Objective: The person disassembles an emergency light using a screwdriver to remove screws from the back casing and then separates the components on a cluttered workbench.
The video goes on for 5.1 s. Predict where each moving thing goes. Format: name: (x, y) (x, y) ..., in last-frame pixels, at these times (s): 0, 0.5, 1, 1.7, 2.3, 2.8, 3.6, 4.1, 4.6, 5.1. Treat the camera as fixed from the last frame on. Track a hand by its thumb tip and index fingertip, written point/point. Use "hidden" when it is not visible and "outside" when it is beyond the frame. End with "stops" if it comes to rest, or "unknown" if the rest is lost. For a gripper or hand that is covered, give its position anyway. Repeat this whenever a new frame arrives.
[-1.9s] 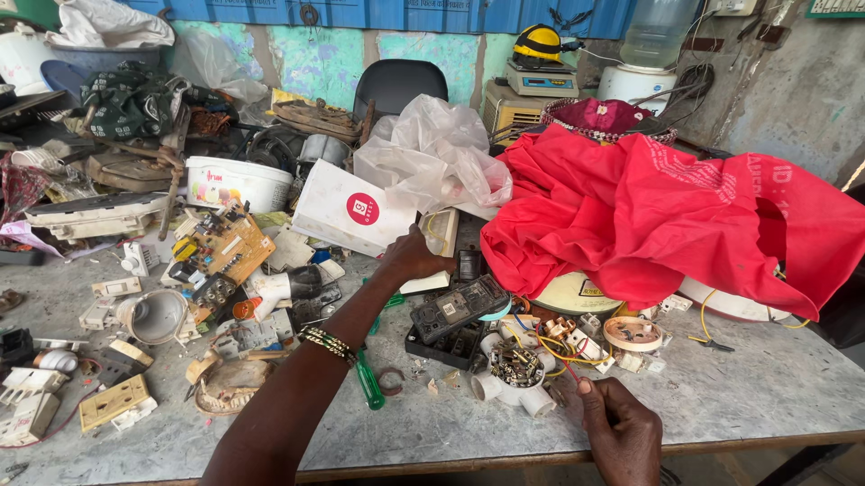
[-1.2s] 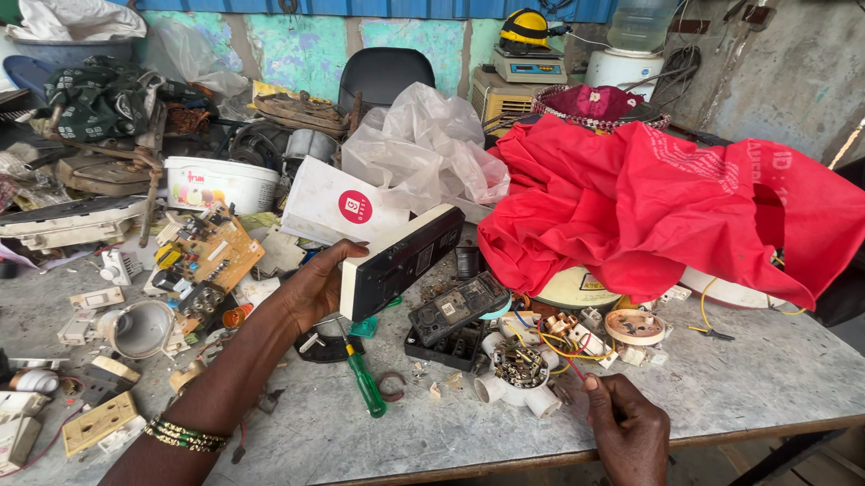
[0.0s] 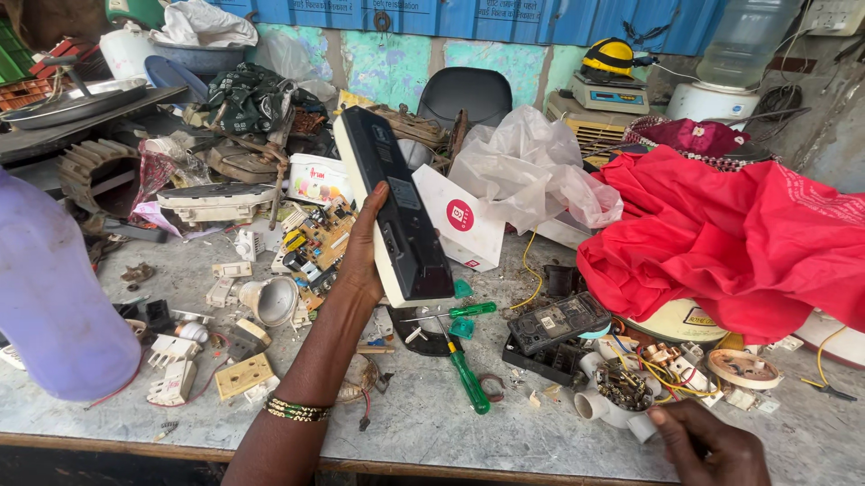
black and cream emergency light: (393, 205) (338, 193) (359, 202) (366, 204) (363, 200) (360, 200) (365, 208) (376, 211) (365, 213) (368, 214)
white junction box holding metal bits: (620, 390) (620, 390) (620, 390) (620, 390) (620, 390) (620, 390) (620, 390) (620, 390) (591, 390) (647, 380)
tangle of yellow wires and switch parts: (674, 367) (674, 367) (674, 367) (674, 367) (674, 367) (658, 347) (726, 341) (745, 354) stops
round beige electrical fitting: (743, 367) (743, 367) (743, 367) (743, 367) (708, 349) (741, 344) (797, 334) (798, 342) (801, 350) (801, 350)
small white plastic scrap: (415, 333) (408, 334) (540, 281) hidden hidden hidden hidden hidden hidden hidden
left hand: (382, 184)/(415, 196) (305, 180)/(365, 185) (337, 187)/(377, 195) (355, 191)/(382, 193) (354, 185)/(385, 189) (350, 189)/(381, 191) (355, 197)/(375, 199) (359, 200)/(382, 199) (352, 194)/(383, 201) (353, 191)/(385, 192)
right hand: (652, 412)/(650, 409) (430, 331)/(411, 325) (548, 289)/(553, 278) (729, 336)/(726, 329) (717, 345)/(717, 344) (656, 326)/(650, 323) (744, 364)/(714, 343) (815, 388)/(757, 327) (572, 411)/(572, 379) (667, 428)/(636, 395)

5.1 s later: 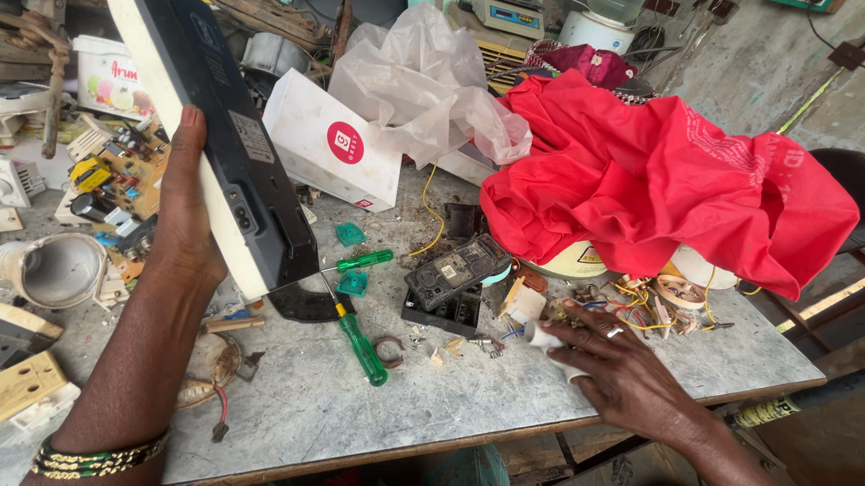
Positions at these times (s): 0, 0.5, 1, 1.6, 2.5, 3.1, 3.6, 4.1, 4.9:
broken black mobile phone: (457, 270) (450, 275) (465, 272) (460, 275) (415, 292) (455, 214) (445, 199) (426, 184) (431, 224)
black plastic housing: (442, 312) (442, 312) (442, 312) (442, 312) (445, 324) (466, 270) (455, 260) (431, 215) (412, 243)
white junction box holding metal bits: (568, 344) (575, 347) (588, 351) stops
left hand: (190, 111)/(250, 117) (195, 119)/(259, 136) (198, 123)/(258, 144) (210, 124)/(261, 144) (203, 122)/(269, 151) (201, 121)/(260, 145) (211, 121)/(272, 155) (216, 124)/(278, 165) (199, 122)/(263, 143)
right hand: (578, 384)/(551, 354) (511, 311)/(474, 273) (463, 291)/(429, 252) (460, 260)/(432, 259) (431, 335)/(409, 271) (475, 233)/(479, 206) (458, 225)/(445, 195) (422, 201)/(428, 176) (420, 203)/(414, 172)

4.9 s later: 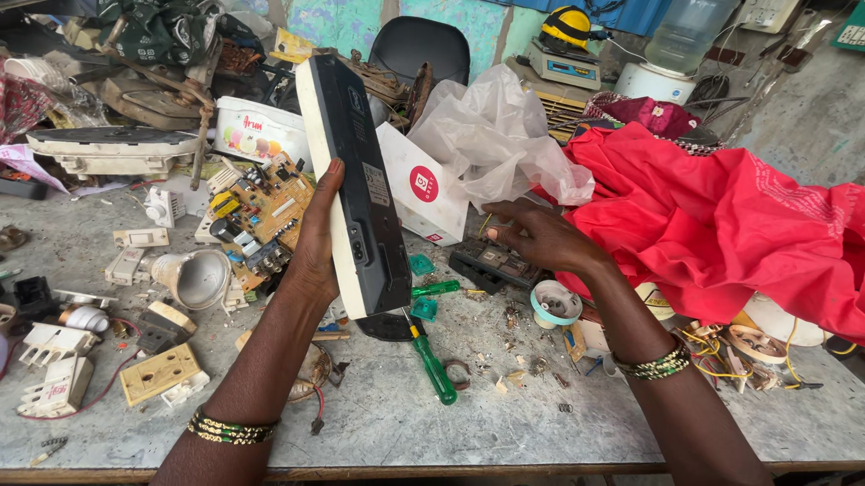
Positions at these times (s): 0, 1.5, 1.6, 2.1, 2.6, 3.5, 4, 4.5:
black and cream emergency light: (354, 186) (368, 228) (369, 229) (380, 242) (417, 256) (435, 246) (438, 255) (426, 259)
green screwdriver with yellow collar: (430, 359) (473, 242) (477, 238) (496, 230) (525, 230) (482, 247) (484, 253) (498, 237)
left hand: (335, 168)/(369, 184) (359, 183)/(378, 185) (355, 186)/(379, 185) (341, 191)/(402, 191) (425, 230)/(431, 203) (445, 224)/(432, 210) (445, 248)/(432, 217) (447, 243)/(418, 197)
right hand: (492, 238)/(486, 210) (464, 255)/(461, 237) (470, 250)/(466, 232) (490, 241)/(486, 227) (497, 247)/(487, 222) (449, 276)/(451, 254) (453, 284)/(453, 272) (480, 238)/(452, 237)

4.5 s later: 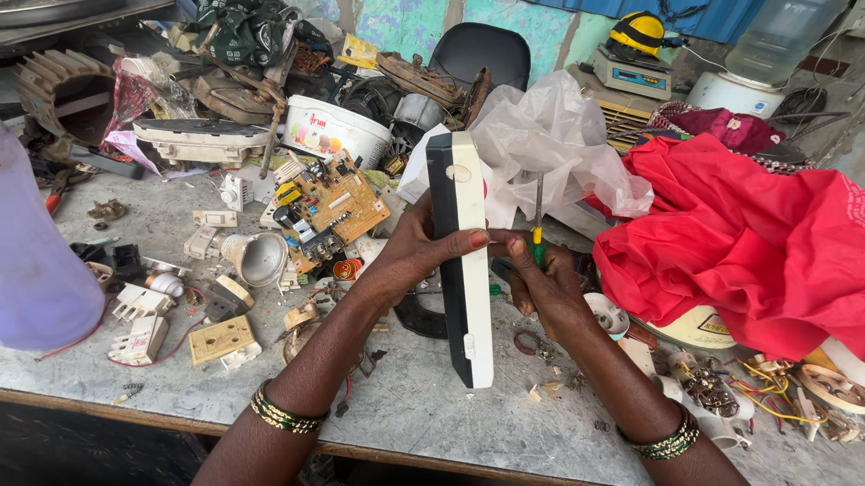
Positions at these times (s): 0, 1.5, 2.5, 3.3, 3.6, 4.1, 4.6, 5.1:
black and cream emergency light: (461, 259) (457, 250) (459, 251) (441, 261) (439, 273) (447, 275) (445, 307) (471, 307)
green screwdriver with yellow collar: (537, 243) (515, 256) (509, 258) (495, 262) (486, 267) (490, 274) (489, 287) (584, 222)
left hand: (482, 245)/(458, 197) (468, 227)/(450, 201) (450, 217)/(473, 224) (435, 196)/(417, 193) (422, 186)/(393, 178) (386, 172)/(372, 169) (443, 254)/(409, 267) (458, 347)/(472, 268)
right hand: (517, 242)/(489, 239) (493, 267)/(494, 282) (479, 288)/(478, 261) (466, 294)/(474, 250) (467, 307)/(476, 258) (469, 332)/(472, 254) (513, 350)/(478, 276) (595, 209)/(570, 208)

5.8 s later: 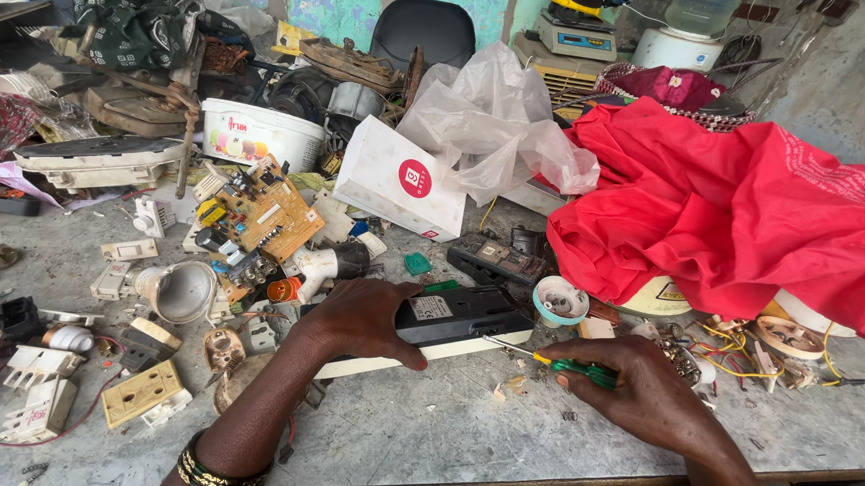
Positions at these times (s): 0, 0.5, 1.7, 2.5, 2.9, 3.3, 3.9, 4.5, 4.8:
green screwdriver with yellow collar: (554, 363) (537, 357) (528, 355) (533, 342) (541, 348) (565, 347) (548, 365) (553, 358) (546, 363)
left hand: (416, 373)/(416, 292) (420, 369)/(416, 288) (426, 369)/(408, 307) (427, 371)/(411, 293) (426, 365)/(411, 296) (416, 367)/(413, 291) (403, 377)/(421, 297) (401, 373)/(425, 311) (402, 373)/(423, 313)
right hand: (564, 385)/(549, 352) (548, 364)/(532, 351) (531, 370)/(529, 354) (546, 368)/(527, 329) (538, 371)/(548, 348) (578, 352)/(557, 340) (562, 384)/(546, 359) (569, 378)/(555, 348) (570, 388)/(549, 357)

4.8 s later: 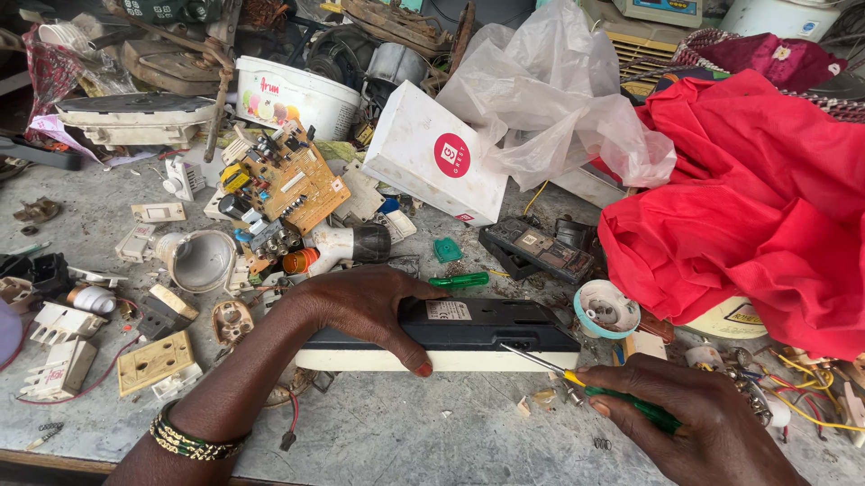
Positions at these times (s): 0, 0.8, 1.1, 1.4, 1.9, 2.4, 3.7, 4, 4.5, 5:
black and cream emergency light: (437, 335) (442, 334) (443, 339) (441, 339) (446, 340) (455, 342) (457, 340) (451, 348) (442, 352) (444, 349)
green screwdriver with yellow collar: (584, 382) (552, 356) (571, 366) (570, 370) (571, 369) (565, 368) (567, 369) (575, 377) (561, 376) (568, 368)
left hand: (418, 378)/(449, 309) (437, 379)/(445, 299) (444, 380)/(441, 311) (445, 381)/(442, 312) (450, 379)/(441, 303) (459, 381)/(438, 302) (460, 381)/(442, 287) (501, 361)/(458, 285) (512, 310)/(527, 274) (495, 368)/(521, 268)
right hand: (610, 414)/(589, 376) (613, 412)/(574, 355) (589, 379)/(601, 369) (578, 392)/(596, 377) (583, 378)/(601, 408) (572, 398)/(581, 365) (574, 387)/(574, 388) (585, 385)/(564, 372) (577, 410)/(564, 366) (618, 418)/(580, 355)

